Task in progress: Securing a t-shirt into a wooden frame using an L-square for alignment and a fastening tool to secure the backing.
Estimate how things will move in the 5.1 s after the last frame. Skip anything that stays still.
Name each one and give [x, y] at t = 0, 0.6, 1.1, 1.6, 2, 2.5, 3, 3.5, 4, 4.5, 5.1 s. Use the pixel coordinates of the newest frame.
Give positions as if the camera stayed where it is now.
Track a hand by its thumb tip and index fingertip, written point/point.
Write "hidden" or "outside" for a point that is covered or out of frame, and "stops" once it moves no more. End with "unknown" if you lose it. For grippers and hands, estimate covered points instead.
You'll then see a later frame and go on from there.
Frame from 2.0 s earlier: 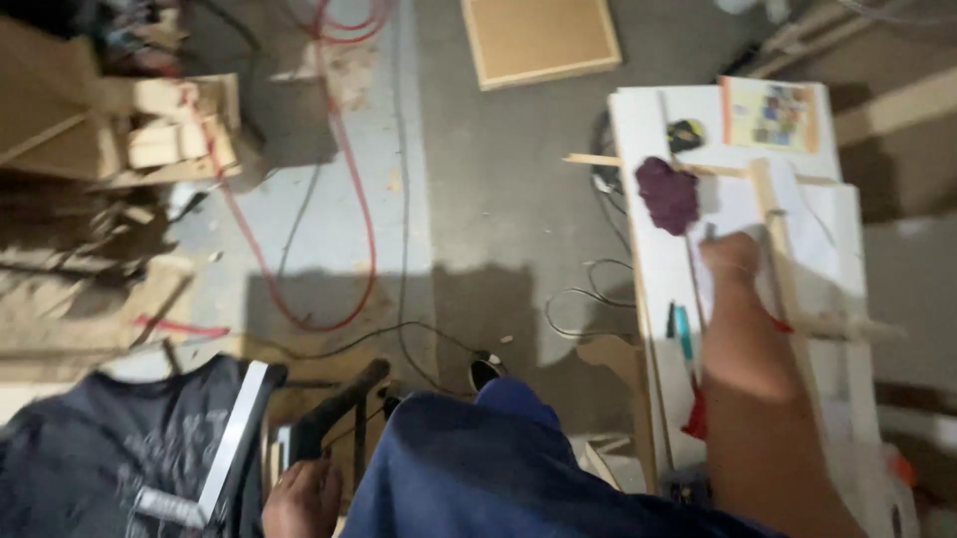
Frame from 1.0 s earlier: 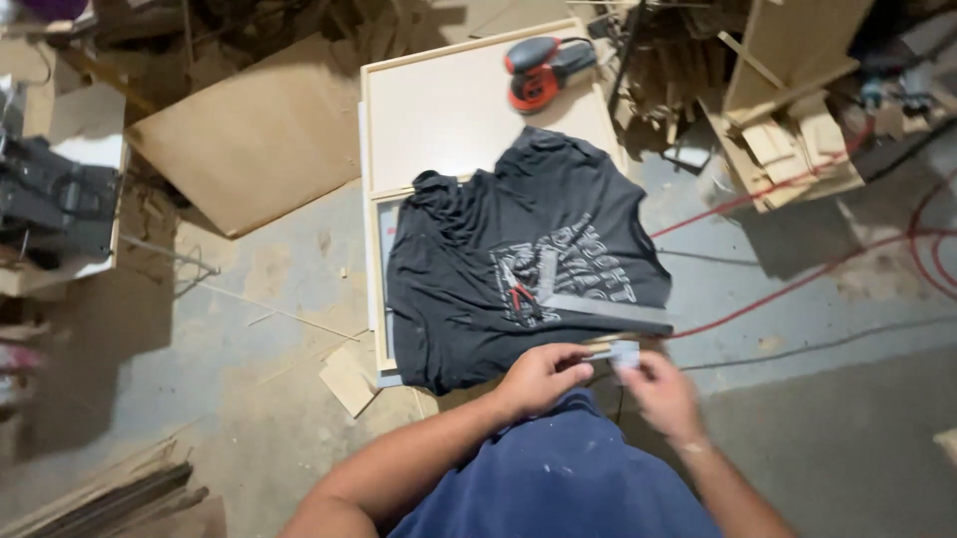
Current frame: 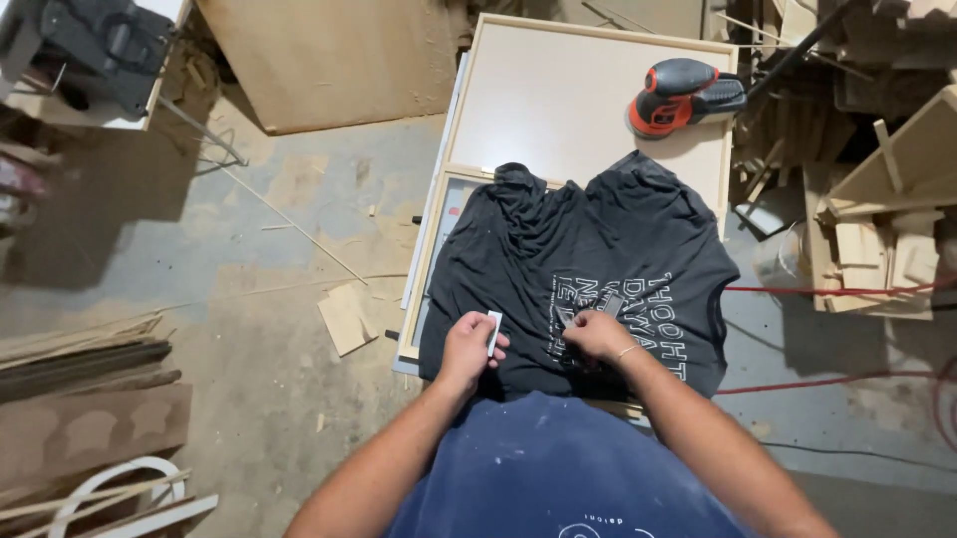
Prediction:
red-handled needle-nose pliers: [570, 329] [599, 346] [617, 355] [606, 358] [604, 357] [608, 359] [603, 362] [609, 371] [610, 369] [606, 357] [602, 346]
silver strip of brad nails: [492, 332] [529, 319] [570, 335] [567, 341] [565, 342] [567, 343] [567, 343] [569, 344] [576, 344] hidden hidden
left hand: [492, 321]/[496, 325] [535, 320]/[540, 316] [576, 342]/[581, 335] [575, 351]/[580, 344] [573, 352]/[579, 346] [574, 352]/[580, 347] [574, 352]/[581, 349] [577, 351]/[585, 348] [582, 349]/[588, 347] [554, 320]/[554, 316] [571, 320]/[576, 315]
right hand: [558, 343]/[575, 339] [602, 366]/[594, 344] [624, 372]/[616, 331] [625, 376]/[616, 347] [622, 377]/[616, 350] [628, 373]/[618, 348] [624, 378]/[612, 359] [613, 385]/[602, 374] [609, 387]/[616, 390] [607, 371]/[603, 368] [603, 358]/[598, 374]

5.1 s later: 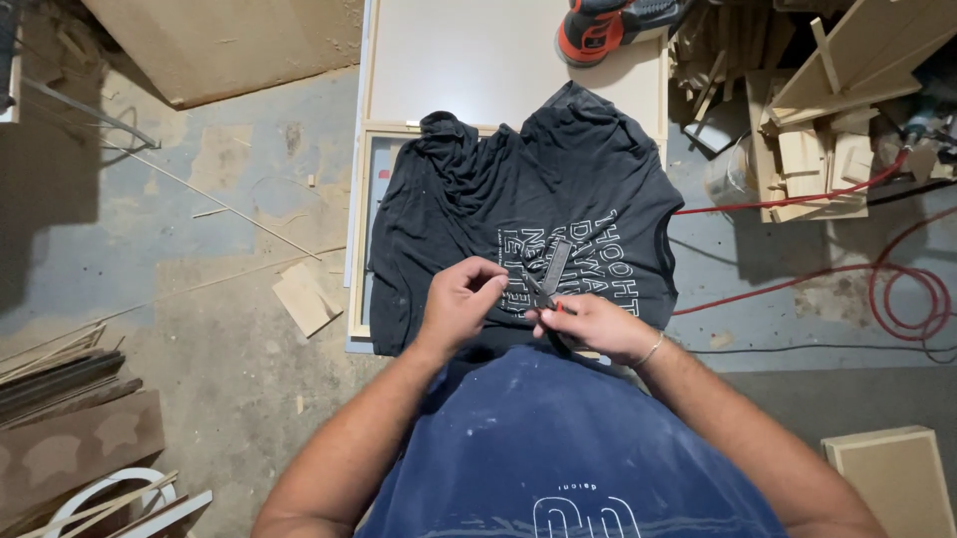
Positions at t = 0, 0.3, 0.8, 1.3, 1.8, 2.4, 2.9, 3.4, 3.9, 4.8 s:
red-handled needle-nose pliers: [544, 299] [533, 299] [547, 317] [542, 300] [529, 286] [531, 288] [523, 293] [507, 303] [502, 294] [578, 275]
left hand: [503, 282]/[508, 275] [514, 280]/[516, 272] [503, 279]/[504, 274] [510, 275]/[511, 271] [516, 276]/[516, 274] [520, 281]/[518, 276] [504, 273]/[507, 272] [466, 264]/[510, 291] [456, 264]/[502, 279] [448, 279]/[451, 284]
right hand: [539, 316]/[536, 333] [526, 315]/[517, 310] [554, 343]/[536, 341] [536, 315]/[538, 324] [527, 312]/[510, 274] [528, 309]/[516, 276] [519, 310]/[520, 305] [496, 319]/[507, 328] [500, 318]/[501, 324] [580, 287]/[579, 269]

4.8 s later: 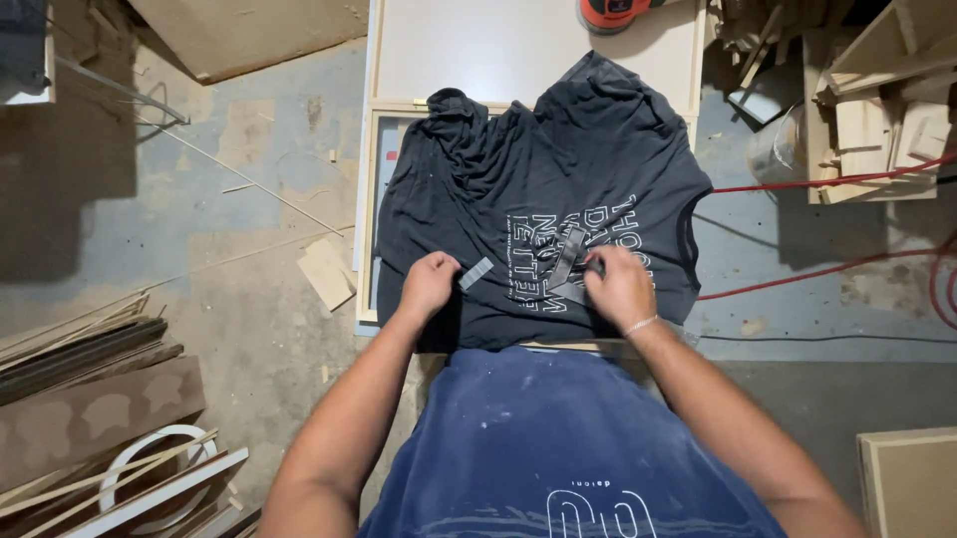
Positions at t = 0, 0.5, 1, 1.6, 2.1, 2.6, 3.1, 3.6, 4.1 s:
black printed t-shirt: [541, 209] [542, 211] [555, 203] [555, 200] [536, 193] [560, 190] [558, 208] [545, 211] [560, 199]
metal L-square: [571, 291] [571, 291] [586, 264] stops
red-handled needle-nose pliers: [589, 263] [614, 223] stops
left hand: [453, 264]/[457, 269] [444, 317]/[428, 315] [433, 237]/[426, 240] [461, 280]/[453, 275] [530, 277]/[529, 280] [535, 274]/[558, 270] [536, 297]/[545, 278] [575, 305]/[573, 307] [573, 303]/[569, 302]
right hand: [591, 276]/[590, 257] [604, 317]/[607, 294] [597, 288]/[596, 272] [573, 324]/[571, 313] [585, 305]/[583, 297] [612, 289]/[602, 279] [610, 306]/[606, 298] [629, 290]/[623, 272] [640, 318]/[622, 307]

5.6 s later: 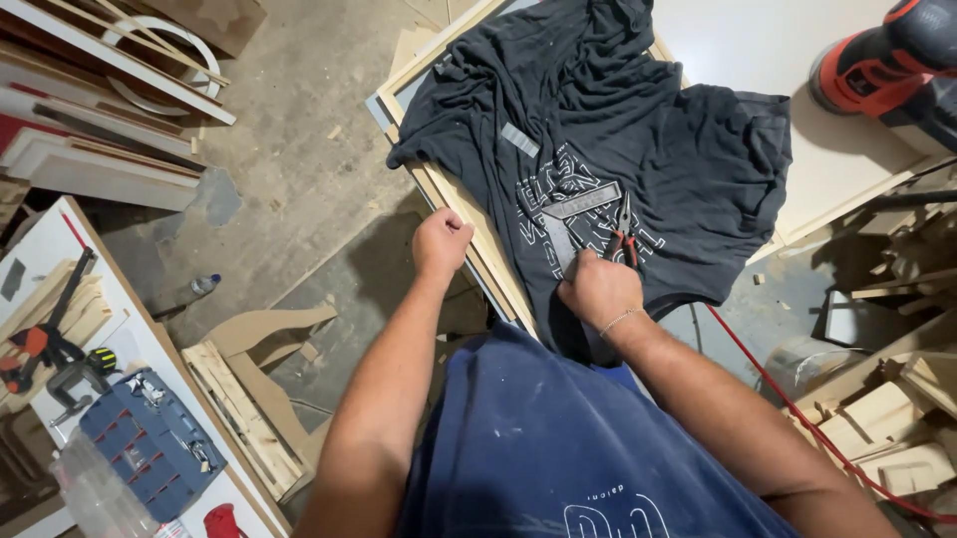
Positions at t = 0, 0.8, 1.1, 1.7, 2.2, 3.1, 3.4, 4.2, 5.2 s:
metal L-square: [562, 244] [588, 220] [566, 241] [544, 224] [540, 222] [541, 222] [543, 224] [544, 225] [539, 231]
right hand: [562, 288]/[589, 273] [592, 265]/[586, 239] [576, 279]/[563, 259] [558, 263]/[552, 223] [555, 257]/[550, 216] [556, 258]/[551, 218] [553, 263]/[550, 221] stops

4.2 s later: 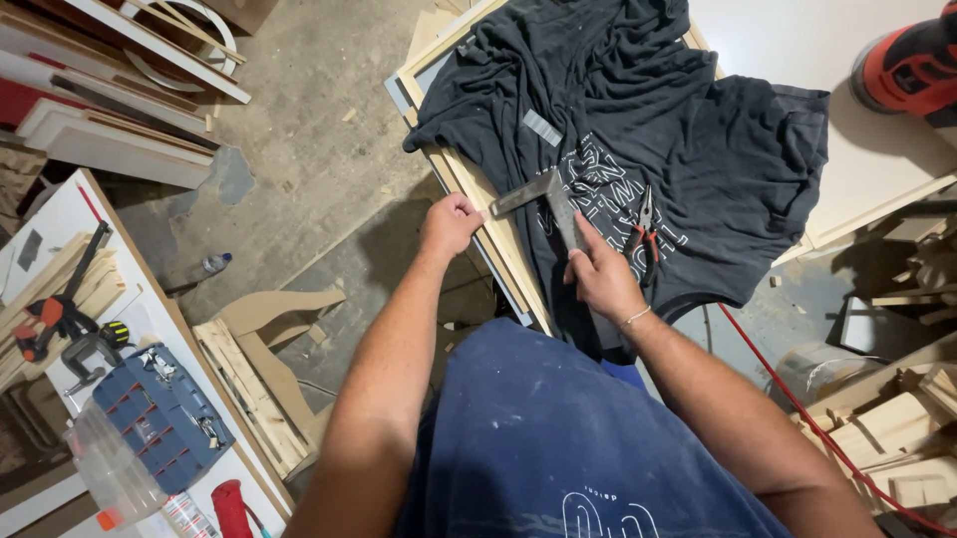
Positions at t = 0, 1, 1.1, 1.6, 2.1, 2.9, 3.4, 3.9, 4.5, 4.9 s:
metal L-square: [567, 217] [561, 222] [569, 218] [556, 220] [557, 223] [556, 236] stops
right hand: [574, 256]/[575, 214] [573, 258]/[573, 218] [575, 256]/[577, 215] [567, 262]/[568, 215] [567, 265]/[569, 219] [562, 273]/[570, 230] stops

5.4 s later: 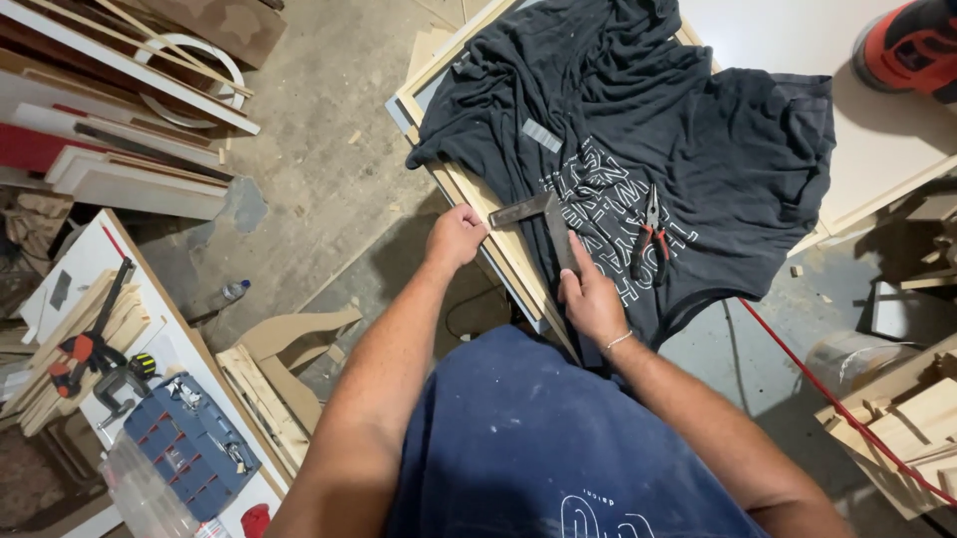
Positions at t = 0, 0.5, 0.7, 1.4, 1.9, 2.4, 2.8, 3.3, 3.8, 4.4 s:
black printed t-shirt: [621, 154] [621, 154] [621, 154] [621, 154] [636, 156] [631, 153] [631, 153] [642, 153] [631, 154] [629, 155]
metal L-square: [561, 239] [560, 239] [575, 236] [719, 269] [668, 249] [718, 239] [737, 231] [763, 230] [777, 208] [639, 150]
left hand: [484, 232]/[479, 230] [483, 232]/[478, 230] [479, 229]/[478, 230] [505, 201]/[496, 206] [542, 225]/[537, 197] [540, 225]/[545, 197] [628, 233]/[624, 171] [613, 242]/[593, 182] [509, 184]/[493, 158] [555, 226]/[552, 220]
right hand: [567, 276]/[572, 233] [566, 275]/[570, 232] [578, 273]/[583, 231] [709, 305]/[739, 262] [669, 286]/[683, 244] [711, 273]/[737, 233] [725, 266]/[756, 228] [747, 263]/[780, 230] [731, 248]/[752, 220] [615, 181]/[611, 177]

